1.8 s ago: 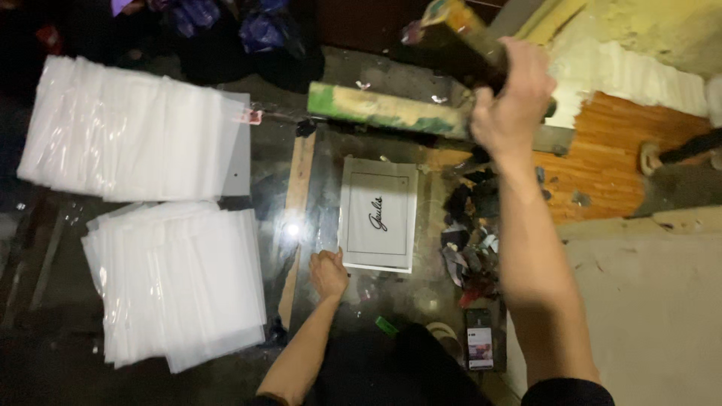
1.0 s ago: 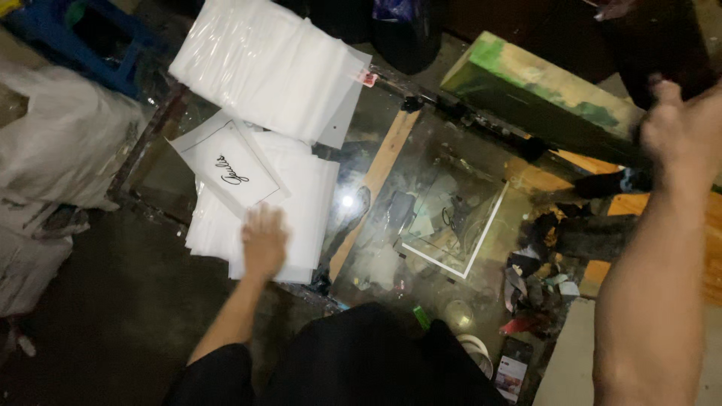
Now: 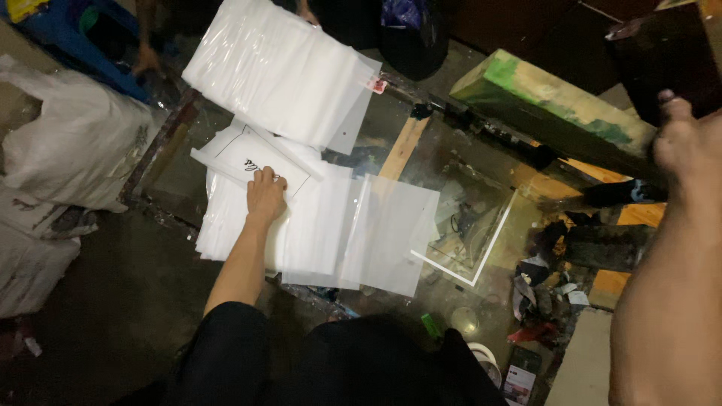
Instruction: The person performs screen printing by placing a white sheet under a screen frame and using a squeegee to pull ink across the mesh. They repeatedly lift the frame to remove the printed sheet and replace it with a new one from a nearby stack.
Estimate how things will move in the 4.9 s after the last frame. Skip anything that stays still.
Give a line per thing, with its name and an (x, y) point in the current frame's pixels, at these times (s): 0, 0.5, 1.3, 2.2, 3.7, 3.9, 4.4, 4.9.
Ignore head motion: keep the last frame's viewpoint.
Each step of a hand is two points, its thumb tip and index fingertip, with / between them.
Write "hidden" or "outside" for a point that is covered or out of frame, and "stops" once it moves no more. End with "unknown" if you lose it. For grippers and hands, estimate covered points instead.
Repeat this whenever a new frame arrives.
wooden screen printing frame: (564, 109) (566, 103) (579, 129) (578, 125) (466, 199) (462, 204) (466, 202) (562, 159)
wooden squeegee: (668, 62) (675, 54) (655, 83) (654, 86) (449, 258) (459, 227) (466, 223) (628, 124)
white plastic sheet: (255, 166) (276, 172) (276, 172) (276, 172) hidden hidden hidden hidden
white plastic sheet: (396, 237) (396, 237) (455, 209) (461, 209) hidden hidden hidden (257, 175)
left hand: (276, 194)/(285, 187) (268, 204)/(267, 196) (470, 247)/(476, 208) (483, 246)/(487, 206) (380, 258)/(380, 259) (373, 267)/(371, 268) (385, 269)/(389, 252) (416, 217)/(407, 219)
right hand: (670, 89)/(687, 78) (673, 79)/outside (638, 104)/(690, 73) (641, 100)/(697, 70) (442, 272)/(449, 250) (456, 240)/(458, 220) (469, 242)/(467, 213) (609, 165)/(648, 116)

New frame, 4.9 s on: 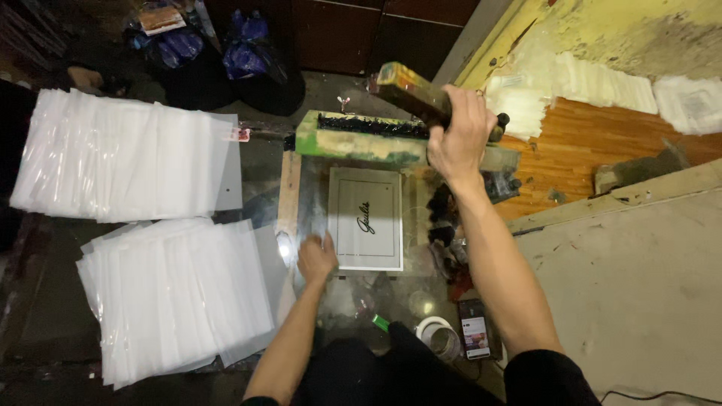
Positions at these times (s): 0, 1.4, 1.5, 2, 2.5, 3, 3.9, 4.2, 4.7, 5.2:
wooden screen printing frame: (406, 143) (417, 101) (419, 100) (404, 106) (404, 105) (391, 140) (365, 204) (365, 201) (364, 208) (374, 190)
wooden squeegee: (434, 101) (434, 48) (435, 46) (429, 52) (433, 55) (427, 103) (376, 227) (379, 247) (370, 174) (399, 234)
white plastic sheet: (271, 276) (271, 276) (274, 280) (360, 224) stops
left hand: (329, 238)/(323, 244) (264, 311)/(229, 292) (297, 310)/(287, 285) (387, 254)/(385, 234) (390, 245)/(389, 224) (359, 241)/(345, 228) (331, 290)/(313, 285) (328, 289)/(304, 290) (326, 295)/(298, 282) (332, 258)/(312, 255)
right hand: (440, 135)/(442, 92) (441, 69)/(451, 39) (438, 65)/(452, 37) (430, 76)/(447, 40) (430, 74)/(443, 36) (439, 135)/(447, 101) (377, 241)/(372, 220) (376, 263)/(377, 237) (370, 190)/(367, 166) (411, 242)/(402, 223)

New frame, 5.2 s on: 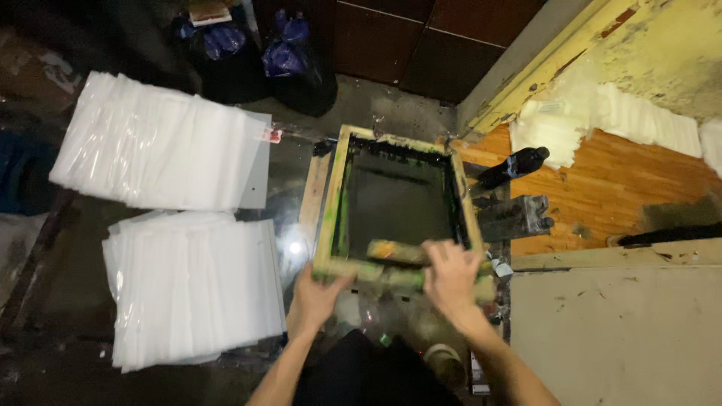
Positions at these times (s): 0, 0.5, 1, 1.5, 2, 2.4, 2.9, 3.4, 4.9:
wooden screen printing frame: (400, 209) (439, 171) (439, 159) (443, 159) (447, 157) (438, 154) (437, 154) (396, 210) (384, 221)
wooden squeegee: (420, 256) (487, 134) (496, 121) (493, 111) (490, 109) (479, 111) (477, 111) (412, 260) (385, 280)
white plastic sheet: (383, 237) (383, 237) (316, 254) (141, 268) (141, 268) (141, 268) (141, 268) (141, 268) hidden
white plastic sheet: hidden hidden hidden hidden (323, 265) (379, 233) (383, 232) hidden hidden
white plastic sheet: hidden hidden hidden hidden (267, 267) (282, 269) stops
left hand: (350, 273)/(330, 266) (339, 273)/(338, 276) (300, 298)/(287, 289) (148, 325)/(113, 335) (365, 291)/(366, 269) (413, 270)/(415, 244) (415, 270)/(417, 245) (323, 276)/(347, 291) (309, 284)/(308, 290)
right hand: (430, 266)/(424, 245) (487, 165)/(502, 129) (497, 144)/(517, 119) (495, 140)/(517, 108) (489, 137)/(505, 106) (482, 143)/(499, 109) (481, 144)/(497, 112) (421, 267)/(414, 251) (387, 301)/(385, 271)

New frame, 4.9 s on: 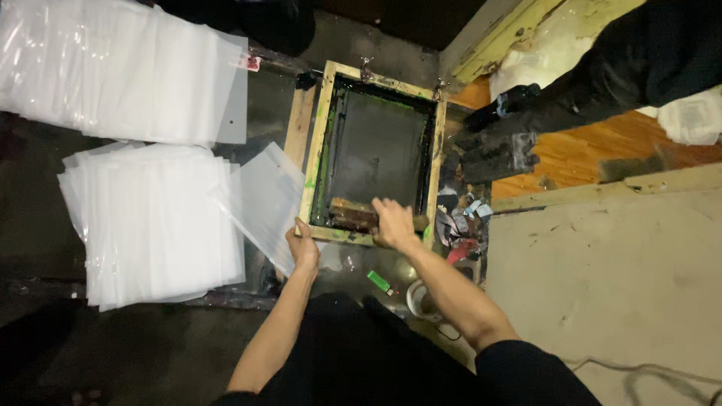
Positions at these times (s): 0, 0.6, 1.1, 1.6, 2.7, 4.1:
wooden screen printing frame: (375, 158) (373, 169) (419, 112) (447, 75) (443, 69) (373, 160)
wooden squeegee: (376, 217) (385, 129) (451, 111) (488, 29) (477, 20) (385, 113)
white plastic sheet: hidden hidden (382, 181) (312, 165) hidden hidden
white plastic sheet: (264, 205) (264, 205) (264, 205) (264, 205) (364, 168) hidden
left hand: (300, 221)/(298, 228) (299, 227)/(299, 236) (350, 165)/(334, 141) (275, 207)/(273, 211) (395, 215)/(397, 180) (326, 238)/(305, 240)
right hand: (377, 237)/(375, 208) (384, 142)/(382, 114) (465, 142)/(471, 105) (496, 63)/(506, 15) (481, 62)/(500, 10) (383, 128)/(386, 103)

